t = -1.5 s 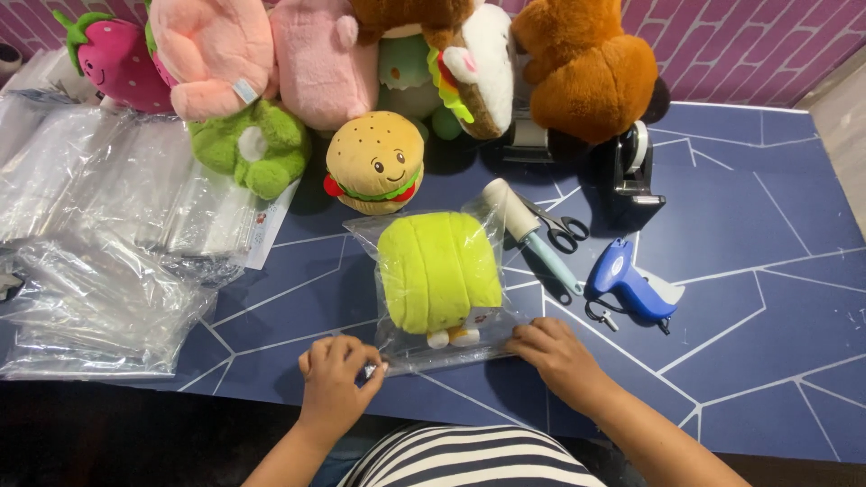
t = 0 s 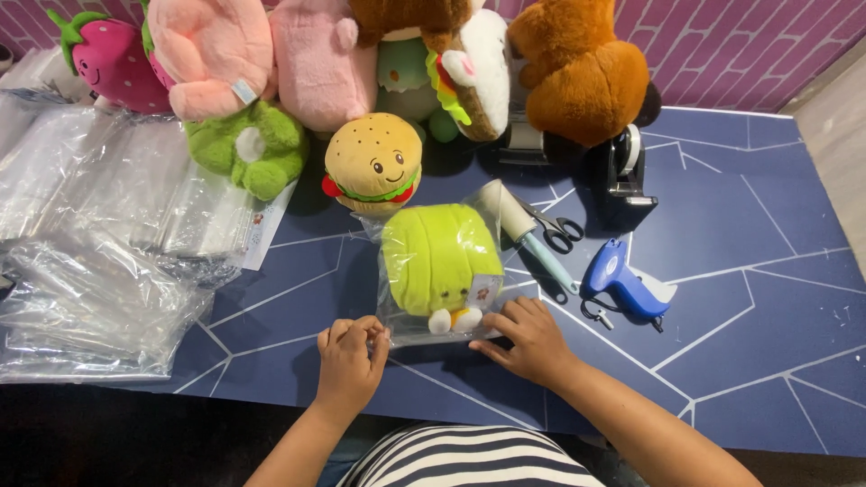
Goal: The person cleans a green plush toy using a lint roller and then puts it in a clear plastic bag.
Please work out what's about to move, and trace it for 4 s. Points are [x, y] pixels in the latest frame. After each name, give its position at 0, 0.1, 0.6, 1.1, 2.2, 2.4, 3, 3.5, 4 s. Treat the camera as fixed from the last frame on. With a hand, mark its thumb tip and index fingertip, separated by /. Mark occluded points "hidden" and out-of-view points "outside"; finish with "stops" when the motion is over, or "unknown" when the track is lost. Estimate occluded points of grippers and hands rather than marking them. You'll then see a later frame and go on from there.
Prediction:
green plush toy in clear plastic bag: [441, 268] [441, 259] [440, 243] stops
left hand: [384, 338]/[381, 334] [385, 327]/[379, 322] [365, 293]/[349, 301] [451, 301]/[462, 290] [457, 293]/[453, 280] [457, 293]/[454, 280] [456, 294]/[457, 282] [454, 292]/[459, 288] [453, 296]/[454, 297]
right hand: [472, 346]/[487, 324] [474, 331]/[491, 316] [484, 291]/[499, 283] [477, 292]/[489, 283] [640, 163]/[659, 154] [659, 185]/[674, 174] [633, 211]/[652, 203] [615, 227]/[622, 225] [480, 324]/[479, 312]

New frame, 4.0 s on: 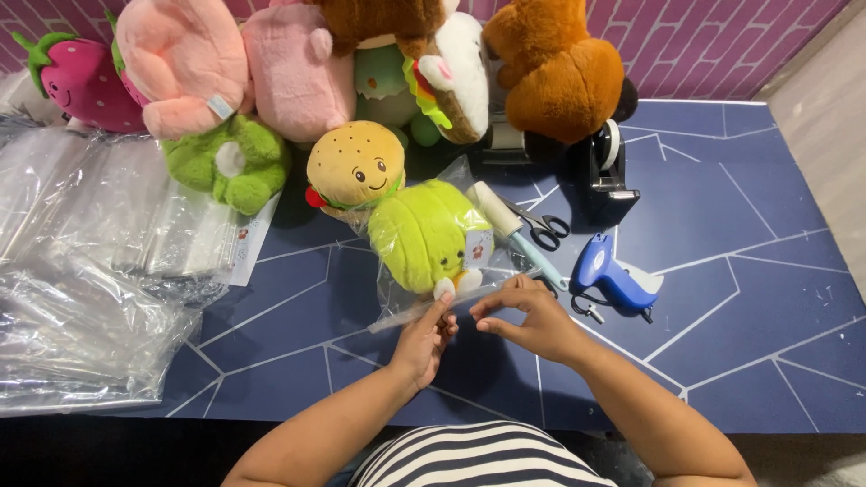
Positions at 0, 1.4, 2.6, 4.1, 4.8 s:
green plush toy in clear plastic bag: [429, 242] [428, 241] [429, 241] [712, 166] [683, 97]
left hand: [448, 298]/[449, 299] [448, 289]/[449, 295] [444, 299]/[452, 300] [398, 321]/[399, 294] [396, 311]/[398, 290]
right hand: [476, 326]/[475, 314] [466, 294]/[461, 284] [485, 289]/[497, 245] [766, 167]/[768, 150] [640, 157]/[660, 115]

